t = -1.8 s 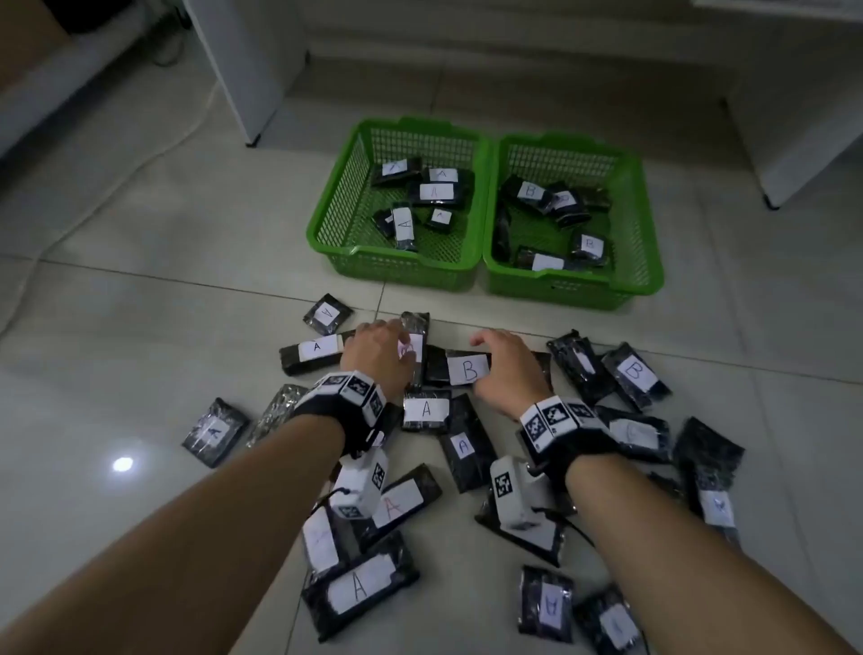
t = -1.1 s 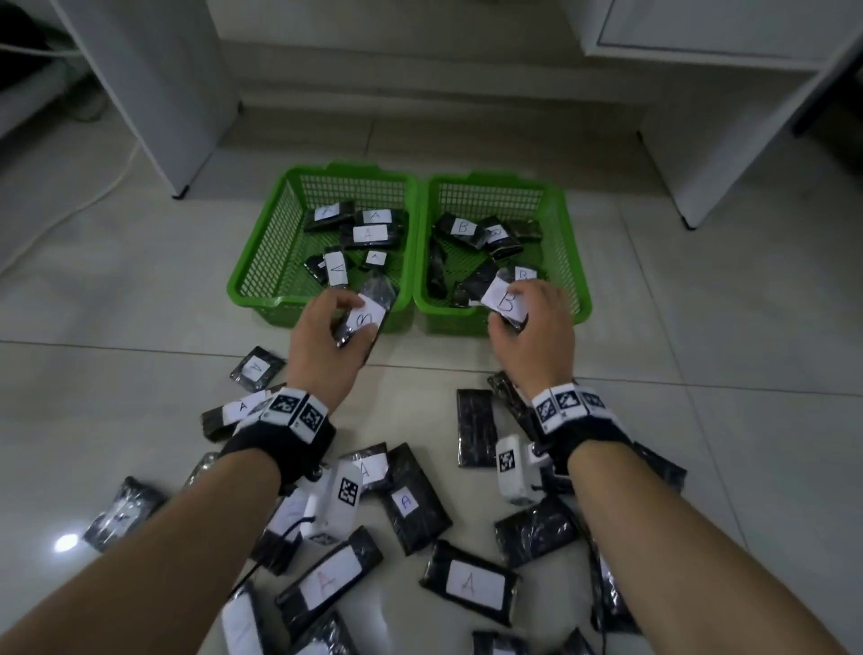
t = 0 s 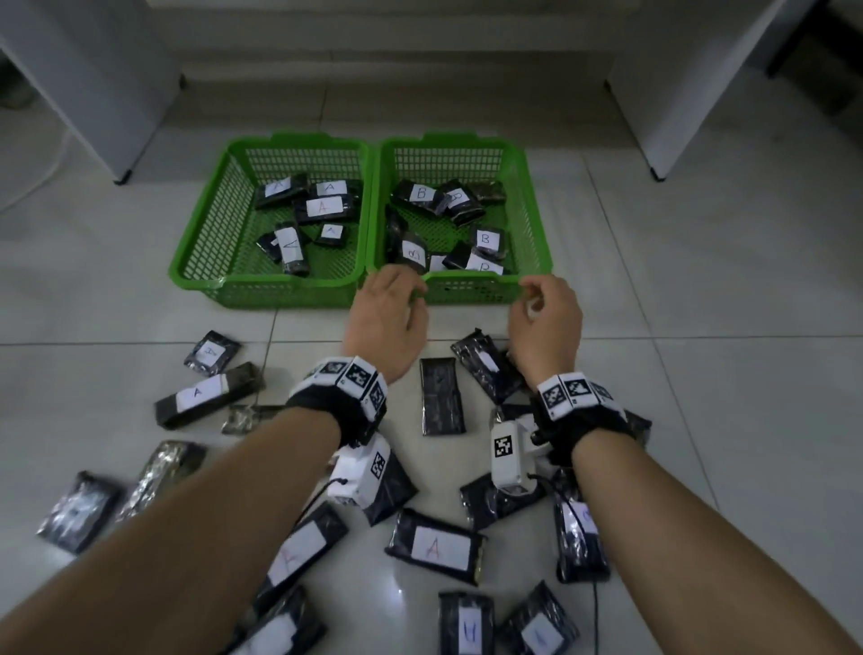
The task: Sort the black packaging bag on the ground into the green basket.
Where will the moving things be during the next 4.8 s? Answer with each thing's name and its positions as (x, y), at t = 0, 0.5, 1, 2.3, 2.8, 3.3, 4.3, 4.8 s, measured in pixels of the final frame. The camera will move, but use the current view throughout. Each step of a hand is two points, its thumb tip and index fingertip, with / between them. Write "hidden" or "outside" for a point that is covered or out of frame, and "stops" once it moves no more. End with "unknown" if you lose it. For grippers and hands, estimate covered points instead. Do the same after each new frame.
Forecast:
flat black bag labelled B: (441, 396) (445, 395) (423, 361) (431, 256) (431, 256) (431, 256) hidden hidden
glossy black bag with white label: (487, 365) (477, 355) (522, 330) (506, 259) stops
wide black bag labelled B: (533, 361) (533, 361) (533, 361) (533, 361) (541, 367) (542, 359) (468, 238) (477, 254)
thick black bag with faint label: (522, 426) (522, 426) (522, 426) (522, 426) (545, 430) (499, 378) (433, 202) (416, 257)
left hand: (421, 303)/(425, 297) (467, 440)/(434, 385) (398, 377)/(406, 362) (432, 281)/(418, 247) (538, 440)/(528, 400) (490, 403)/(486, 349) (422, 226)/(401, 194) (432, 261)/(414, 221)
right hand: (523, 302)/(519, 289) (482, 376)/(493, 359) (544, 340)/(528, 338) (516, 261)/(524, 256) (568, 377)/(566, 359) (523, 375)/(544, 377) (460, 242)/(463, 237) (533, 311)/(535, 309)

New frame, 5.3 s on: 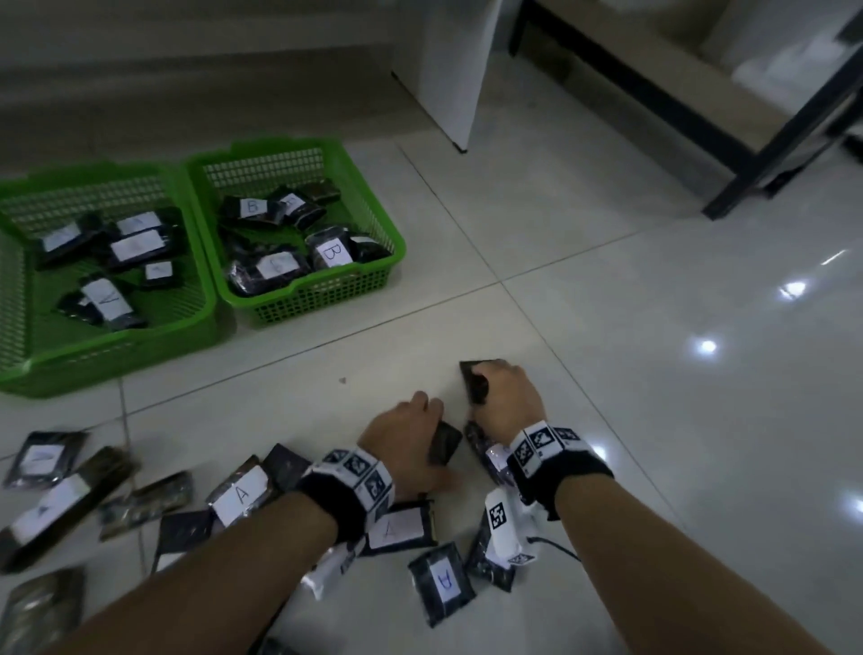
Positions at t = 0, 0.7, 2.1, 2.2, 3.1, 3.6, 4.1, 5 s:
crinkled black bag labelled A: (444, 442) (335, 371) hidden hidden (103, 330) (103, 330) hidden hidden
square black bag: (475, 380) (401, 411) (226, 235) (242, 245) (235, 259) (235, 259) (235, 259) hidden
short black bag with large A label: (241, 493) (241, 493) (241, 493) (241, 493) (239, 494) (196, 435) (90, 308) hidden
wide black bag with small blue A label: (286, 467) (286, 467) (286, 467) (286, 467) (283, 500) (293, 400) (199, 333) (148, 329)
left hand: (449, 474)/(436, 425) (327, 370)/(333, 352) (124, 315)/(134, 334) (129, 313)/(131, 330) (253, 529)/(229, 473) (209, 461)/(176, 412) (104, 316)/(77, 311) (42, 512)/(15, 489)
right hand: (479, 410)/(473, 376) (420, 415)/(448, 362) (254, 246)/(265, 230) (262, 268)/(269, 250) (294, 539)/(314, 467) (319, 422)/(304, 412) (214, 358)/(208, 325) (121, 343)/(145, 296)

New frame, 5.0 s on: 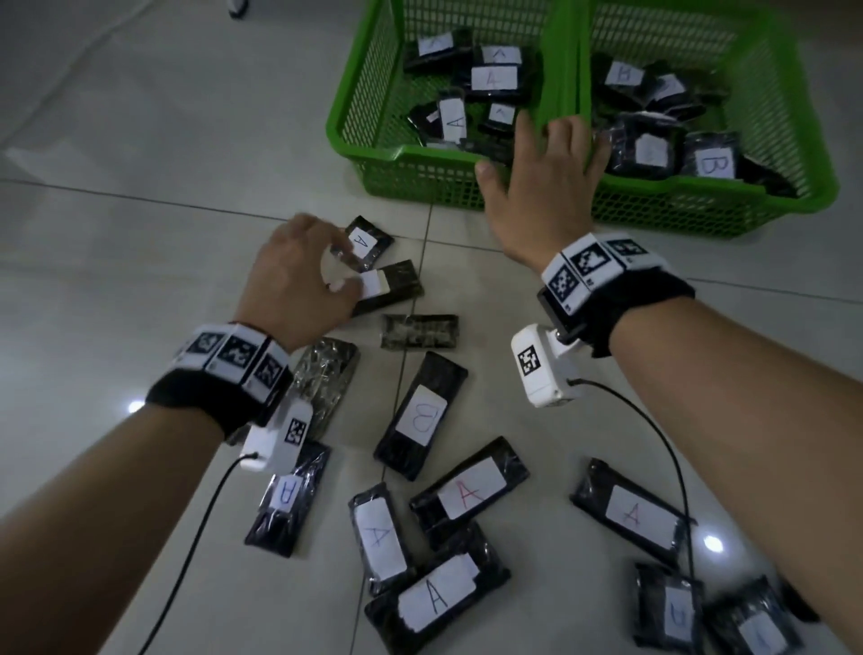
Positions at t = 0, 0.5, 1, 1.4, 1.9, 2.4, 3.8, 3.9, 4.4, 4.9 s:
wide black bag with small blue A label: (535, 163) (501, 153) (501, 153) hidden hidden hidden hidden hidden hidden hidden
long narrow black bag labelled A: (374, 286) (354, 280) (327, 186) (446, 95) (422, 132) stops
small slim shiny bag labelled A: (419, 331) (413, 328) (455, 272) (530, 177) (512, 159) (497, 143) stops
long flat black bag labelled B: (422, 415) (422, 415) (422, 415) (422, 415) (422, 415) (412, 414) (677, 104) (669, 103) hidden hidden
square shiny black bag labelled A: (233, 406) (233, 406) (233, 406) (233, 406) (233, 406) (233, 406) (233, 406) (233, 406) (233, 406) (216, 401)
shiny olive-black bag labelled A: (324, 378) (324, 378) (324, 378) (324, 378) (324, 378) (324, 378) (324, 378) (324, 378) (324, 378) (305, 396)
left hand: (359, 291)/(348, 260) (340, 316)/(328, 278) (320, 226)/(291, 179) (424, 108)/(412, 91) (364, 153)/(359, 154) (380, 273)/(377, 242) (523, 158)/(489, 177) (522, 157)/(489, 173) (241, 288)/(247, 283) (246, 441)/(209, 388)
right hand: (486, 167)/(520, 129) (421, 350)/(417, 321) (484, 279)/(464, 272) (558, 163)/(541, 190) (496, 135)/(509, 158) (444, 392)/(413, 357) (664, 137)/(675, 135) (664, 139)/(672, 134) (376, 338)/(372, 308) (338, 405)/(278, 362)

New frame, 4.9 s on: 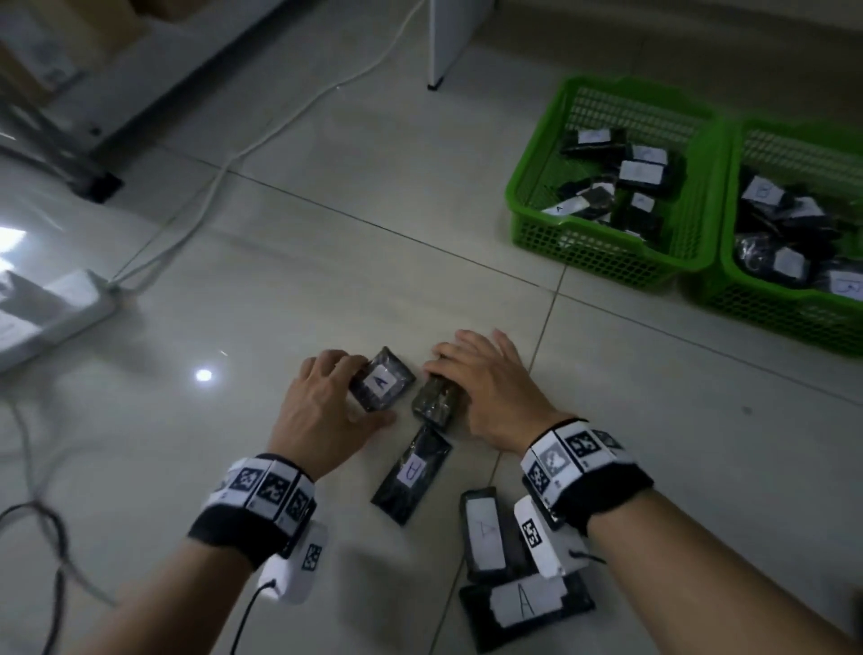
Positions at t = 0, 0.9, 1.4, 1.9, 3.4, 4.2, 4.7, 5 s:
square shiny black bag labelled A: (380, 381) (575, 174) (589, 191) hidden hidden hidden hidden hidden
shiny olive-black bag labelled A: (438, 397) (635, 242) (641, 224) stops
slim black bag with blue A label: (411, 473) (411, 473) (411, 473) (411, 473) (624, 168) (596, 192) (604, 202) (604, 202)
black bag with long pale A label: (484, 533) (484, 533) (484, 533) (484, 533) (697, 274) (675, 200) stops
long black bag with red A label: (563, 517) (563, 517) (563, 517) (563, 517) (563, 517) (563, 517) (590, 509) (613, 501)
left hand: (390, 420)/(367, 370) (573, 201)/(559, 167) (577, 197)/(557, 198) (508, 247)/(509, 239) (608, 185)/(597, 158) (608, 183)/(586, 188) (621, 535)/(610, 482) (625, 539)/(629, 498)
right hand: (465, 412)/(426, 363) (669, 253)/(674, 230) (647, 227)/(650, 220) (565, 340)/(568, 309) (694, 255)/(712, 225) (675, 238)/(686, 215) (677, 492)/(680, 455) (752, 563)/(749, 522)

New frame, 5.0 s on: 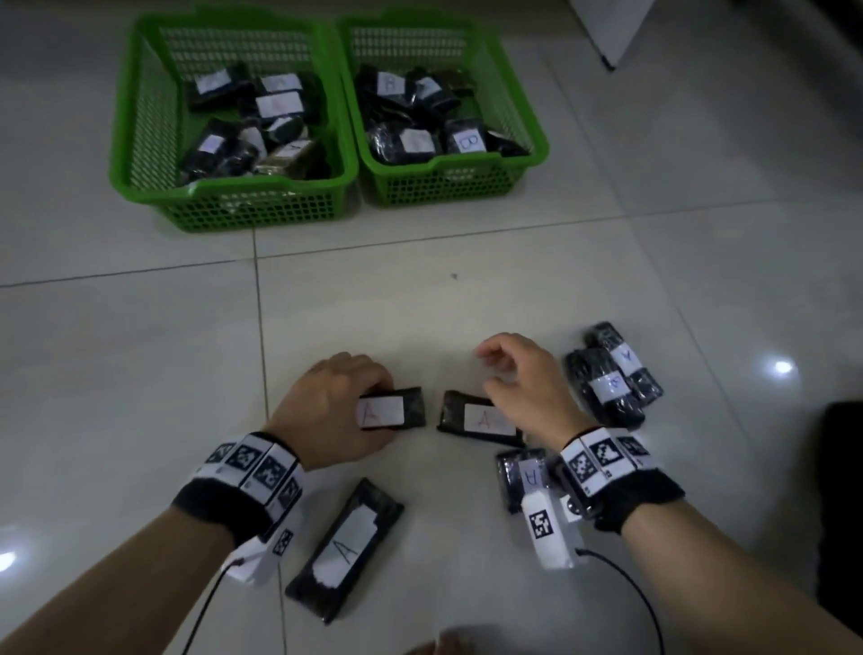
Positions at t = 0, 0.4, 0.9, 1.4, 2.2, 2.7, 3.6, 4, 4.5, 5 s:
long black bag with red A label: (386, 411) (408, 332) (215, 114) (204, 132) (179, 154) (179, 154) hidden hidden hidden hidden
black bag with red A label: (483, 419) (482, 403) (374, 217) (290, 147) (305, 144) stops
large black bag labelled A: (345, 548) (345, 548) (345, 548) (345, 548) (345, 548) (453, 397) (205, 101) (193, 132) (203, 135) (203, 135)
small black bag with blue A label: (523, 477) (523, 477) (523, 477) (523, 477) (523, 477) (523, 477) (387, 194) (269, 99) (256, 121) (256, 121)
left hand: (395, 438)/(388, 402) (422, 353)/(415, 316) (215, 135)/(200, 116) (214, 151)/(209, 157) (372, 454)/(337, 437) (470, 404)/(459, 384) (244, 133)/(197, 81) (238, 158)/(196, 123) (224, 127)/(212, 117) (540, 323)/(544, 314)
right hand: (489, 388)/(476, 360) (485, 433)/(482, 392) (379, 202)/(370, 196) (295, 163)/(290, 136) (380, 348)/(369, 310) (528, 472)/(513, 423) (377, 221)/(384, 182) (253, 109)/(272, 98) (319, 127)/(324, 112) (620, 299)/(621, 284)

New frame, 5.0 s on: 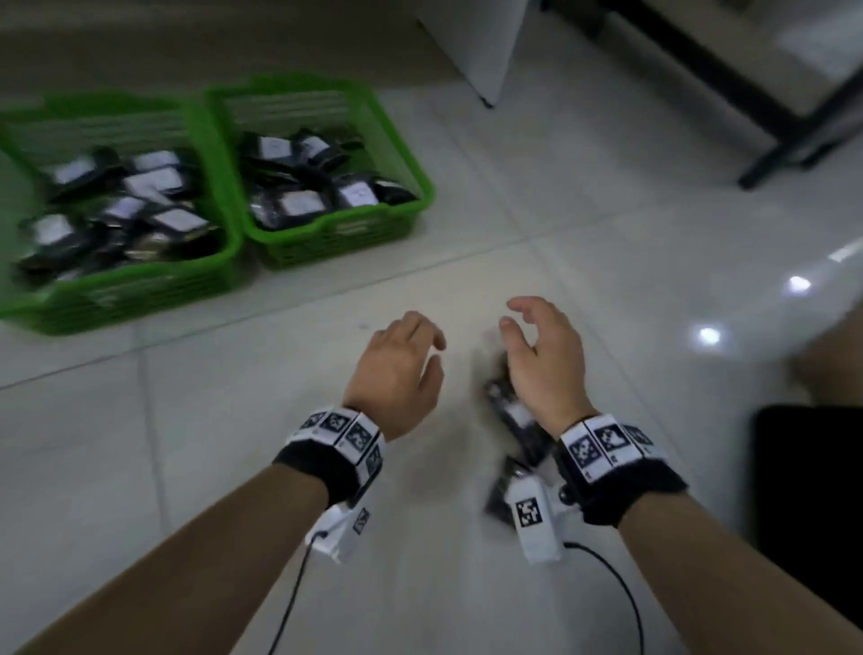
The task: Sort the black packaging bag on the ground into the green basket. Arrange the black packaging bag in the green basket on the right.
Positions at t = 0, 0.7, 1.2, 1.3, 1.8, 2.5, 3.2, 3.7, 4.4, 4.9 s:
square black bag labelled A: (507, 492) (500, 472) (395, 321) (360, 302) (45, 202) stops
narrow glossy black bag labelled A: hidden (537, 366) (495, 298) (464, 282) (293, 244) (157, 188) stops
thick glossy black bag labelled B: (519, 416) (519, 416) (519, 416) (519, 416) hidden hidden (528, 407) (378, 287) (272, 161) (273, 150)
left hand: (435, 362)/(439, 352) (516, 497)/(509, 459) (392, 345)/(385, 300) (353, 322)/(339, 273) (51, 215)/(23, 186) (58, 227)/(27, 202) (367, 286)/(341, 249) (277, 276)/(255, 216) (272, 284)/(257, 220) (275, 283)/(263, 220)
right hand: (506, 324)/(506, 308) (552, 394)/(560, 377) (506, 331)/(511, 304) (472, 315)/(476, 283) (300, 254)/(280, 229) (132, 212)/(154, 166) (528, 451)/(549, 415) (376, 322)/(395, 275) (282, 185)/(290, 153) (298, 163)/(300, 148)

